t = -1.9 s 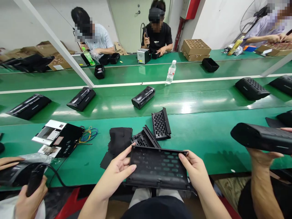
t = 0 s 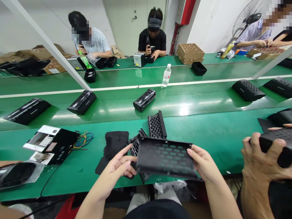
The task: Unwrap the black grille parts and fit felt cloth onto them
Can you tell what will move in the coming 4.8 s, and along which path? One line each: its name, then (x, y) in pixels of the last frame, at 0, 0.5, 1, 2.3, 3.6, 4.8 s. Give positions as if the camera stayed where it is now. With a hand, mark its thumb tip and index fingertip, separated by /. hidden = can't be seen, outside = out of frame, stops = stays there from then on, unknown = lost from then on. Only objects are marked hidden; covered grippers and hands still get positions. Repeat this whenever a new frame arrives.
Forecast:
black plastic grille panel: (165, 158) (196, 135) (192, 136) stops
black plastic grille panel: (136, 146) (136, 146) (136, 146) (136, 146) (136, 146) (144, 158)
black felt cloth: (164, 159) (196, 135) (192, 136) stops
black felt cloth: hidden (120, 167) (116, 168) (141, 162) (143, 160) (143, 158)
left hand: (129, 161)/(129, 147) (114, 173)/(112, 168) (112, 172)/(112, 170) (116, 172)/(117, 170) (126, 156)/(133, 154) (133, 147)/(134, 147)
right hand: (188, 150)/(192, 154) (201, 143)/(203, 147) unknown

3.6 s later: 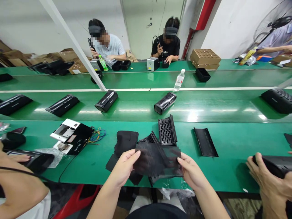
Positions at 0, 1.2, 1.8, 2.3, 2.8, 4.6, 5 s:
black plastic grille panel: (151, 140) (155, 158) (152, 176) (161, 174) (162, 170) (205, 146) (204, 146)
black felt cloth: (158, 160) (153, 159) (151, 176) (160, 174) (160, 170) (205, 146) (204, 146)
left hand: (142, 153)/(147, 153) (144, 146)/(145, 147) (133, 160)/(129, 156) (135, 163)/(133, 154) (138, 163)/(134, 148) (151, 175)/(143, 170) (121, 165)/(120, 164)
right hand: (180, 159)/(171, 151) (156, 171)/(158, 182) (176, 171)/(171, 171) (186, 173)/(181, 162) (189, 172)/(180, 156) (206, 155)/(216, 153) (175, 163)/(172, 157)

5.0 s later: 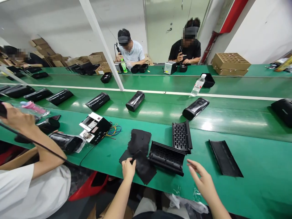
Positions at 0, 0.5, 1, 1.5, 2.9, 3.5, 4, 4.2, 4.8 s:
black felt cloth: (143, 168) (152, 177) (162, 166) (201, 157) (170, 186) (178, 190) (172, 183) (170, 185) (166, 157)
left hand: (134, 160)/(132, 159) (153, 175)/(149, 176) (153, 170)/(153, 164) (138, 161)/(137, 158) (160, 200)/(163, 189) (171, 178)/(172, 178) (162, 167)/(161, 168) (157, 185)/(159, 164) (156, 150)/(155, 151)
right hand: (190, 169)/(187, 161) (151, 181)/(152, 181) (175, 164)/(174, 170) (219, 164)/(216, 165) (189, 173)/(186, 166) (194, 181)/(187, 181) (194, 177)/(186, 175) (195, 182)/(187, 175) (181, 161)/(179, 162)

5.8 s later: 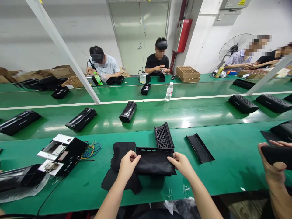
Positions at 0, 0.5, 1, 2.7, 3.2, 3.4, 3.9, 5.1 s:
black plastic grille panel: (155, 161) (157, 167) (158, 168) (188, 152) stops
black felt cloth: (154, 163) (155, 167) (156, 168) (188, 152) stops
black felt cloth: hidden hidden hidden (130, 183) (132, 187) (134, 187) (177, 162) (166, 164)
left hand: (141, 156)/(136, 161) (138, 157)/(134, 155) (139, 161)/(135, 152) (123, 182)/(124, 177) (133, 186)/(132, 185) (136, 186)/(135, 184) (126, 177)/(124, 180) (131, 178)/(134, 177)
right hand: (168, 157)/(175, 162) (175, 160)/(181, 168) (179, 160)/(182, 166) (191, 166)/(197, 161) (135, 199)/(135, 195) (135, 195)/(137, 199) (188, 161)/(187, 162) (181, 156)/(177, 154)

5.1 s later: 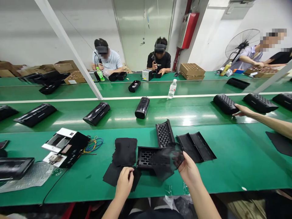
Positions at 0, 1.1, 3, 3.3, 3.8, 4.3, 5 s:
black plastic grille panel: (151, 159) (155, 158) (162, 157) (164, 159) (195, 155) (190, 154) (190, 154)
black felt cloth: (167, 161) (155, 158) (161, 158) (164, 159) (195, 155) (190, 154) (190, 154)
black felt cloth: hidden hidden hidden hidden (130, 177) (132, 184) (150, 184)
left hand: (132, 172)/(135, 172) (143, 155)/(143, 156) (142, 152)/(138, 146) (145, 153)/(141, 149) (123, 171)/(124, 168) (134, 182)/(128, 185) (144, 176)/(144, 179)
right hand: (183, 153)/(179, 151) (166, 156)/(168, 159) (182, 151)/(179, 154) (180, 155)/(178, 157) (202, 165)/(205, 169) (196, 161)/(206, 159) (153, 181)/(153, 180)

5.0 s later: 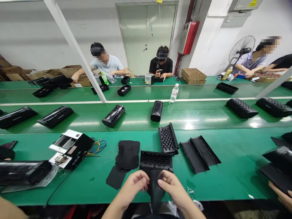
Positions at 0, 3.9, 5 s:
black felt cloth: (155, 186) (151, 171) (156, 164)
left hand: (149, 178)/(148, 181) (147, 165)/(152, 164) (144, 158)/(144, 162)
right hand: (158, 183)/(158, 182) (203, 150)/(194, 140) (166, 162)/(170, 166)

